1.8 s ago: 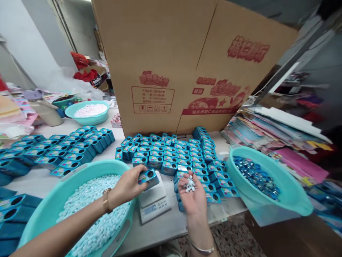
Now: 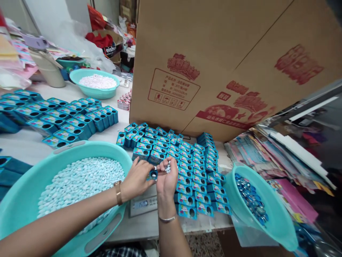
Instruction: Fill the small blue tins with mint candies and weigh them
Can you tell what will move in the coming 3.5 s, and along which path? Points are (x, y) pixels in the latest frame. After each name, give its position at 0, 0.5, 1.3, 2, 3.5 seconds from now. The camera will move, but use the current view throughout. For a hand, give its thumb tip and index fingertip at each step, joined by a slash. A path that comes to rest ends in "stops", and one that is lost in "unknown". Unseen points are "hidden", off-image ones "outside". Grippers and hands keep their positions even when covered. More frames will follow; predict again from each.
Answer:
small blue tin: (151, 174) (148, 179) (150, 178) (148, 178) (149, 182)
handful of mint candies: (168, 168) (199, 182) hidden hidden hidden
left hand: (155, 181)/(156, 171) (134, 178)/(135, 158) (148, 176)/(148, 175) (148, 170)/(149, 171) (149, 237)/(152, 236)
right hand: (174, 158)/(170, 160) (200, 172)/(204, 176) unknown

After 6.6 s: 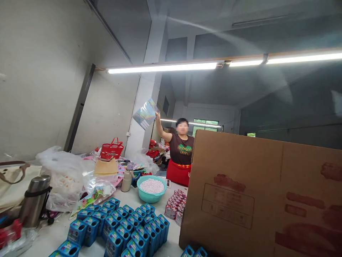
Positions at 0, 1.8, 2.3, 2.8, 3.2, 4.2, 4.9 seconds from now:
small blue tin: hidden outside outside (139, 228) outside outside outside
small blue tin: hidden hidden outside (132, 242) outside outside outside

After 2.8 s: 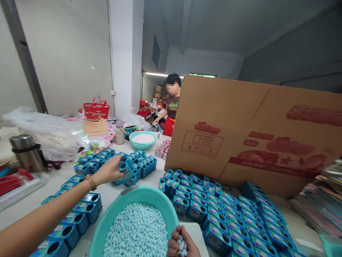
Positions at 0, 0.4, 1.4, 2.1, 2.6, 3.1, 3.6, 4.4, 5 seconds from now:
small blue tin: (127, 164) (204, 215) (198, 235) (198, 235) (198, 235) (200, 232) (199, 234) (153, 218) (148, 220)
small blue tin: (123, 172) (198, 225) (197, 234) (146, 197) (127, 184) stops
handful of mint candies: (182, 246) outside outside outside outside (228, 232) (233, 239) (165, 239) (157, 231)
left hand: (125, 174)/(126, 162) (201, 233)/(203, 207) (200, 245)/(204, 221) unknown
right hand: (187, 227)/(184, 230) outside outside (248, 246)/(251, 249) (241, 238)/(240, 240) (231, 215)/(229, 218) (233, 222)/(234, 225) (169, 219)/(166, 220) (160, 217)/(157, 216)

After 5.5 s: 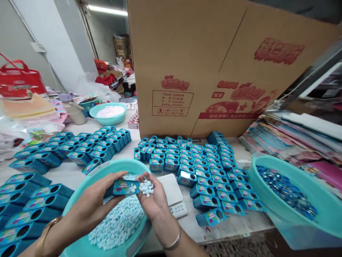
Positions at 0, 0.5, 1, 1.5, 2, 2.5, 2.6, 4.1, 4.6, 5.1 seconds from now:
small blue tin: (125, 188) (171, 180) (169, 182) (169, 182) (170, 181) (140, 186) (134, 187) (131, 153) stops
handful of mint candies: (146, 188) (211, 192) (212, 194) (204, 186) (196, 184) (167, 188) (160, 191) hidden hidden hidden
left hand: (123, 195)/(126, 173) (170, 184)/(175, 173) (150, 184)/(138, 158) (128, 195)/(122, 175) (169, 192)/(169, 176) (138, 191)/(144, 178) (131, 193)/(138, 178) (133, 145)/(133, 142) (133, 147)/(133, 144) (132, 195)/(135, 194)
right hand: (148, 174)/(146, 174) (210, 178)/(212, 179) (213, 180)/(213, 180) (203, 174)/(205, 174) (197, 171)/(198, 172) (170, 175)/(169, 175) (161, 177)/(161, 177) unknown

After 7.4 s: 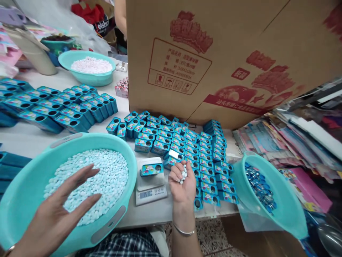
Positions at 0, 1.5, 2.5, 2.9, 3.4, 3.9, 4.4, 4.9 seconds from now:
small blue tin: (152, 170) (58, 188) (120, 166) (159, 167) (152, 167) stops
handful of mint candies: (183, 173) (94, 181) (171, 184) (204, 200) (197, 190) (188, 178) (180, 172) (179, 179)
left hand: (100, 193)/(98, 167) (48, 194)/(67, 176) (114, 176)/(121, 150) (158, 174)/(162, 163) (121, 168)/(107, 133) (90, 175)/(83, 147) (167, 176)/(172, 173) (172, 168)/(171, 169)
right hand: (186, 162)/(186, 164) (102, 163)/(103, 168) (175, 171)/(173, 174) (208, 188)/(209, 191) (199, 180)/(200, 182) (193, 168)/(193, 170) (188, 163)/(188, 165) (186, 169)/(186, 171)

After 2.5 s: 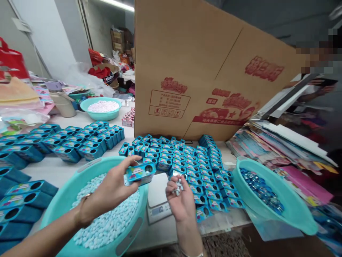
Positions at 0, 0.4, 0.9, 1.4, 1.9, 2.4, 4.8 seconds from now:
small blue tin: (141, 173) (167, 178) (161, 180) stops
handful of mint candies: (178, 187) (209, 200) (202, 193) (192, 184) (185, 179) (185, 185) (187, 189)
left hand: (138, 180)/(141, 161) (167, 182)/(169, 173) (140, 176)/(130, 151) (116, 187)/(110, 166) (174, 179)/(178, 177) (177, 174)/(177, 175) unknown
right hand: (180, 175)/(179, 178) (209, 189)/(211, 192) (201, 184)/(203, 186) (195, 175)/(195, 176) (190, 171)/(190, 171) (189, 176)/(189, 177) (188, 181)/(190, 179)

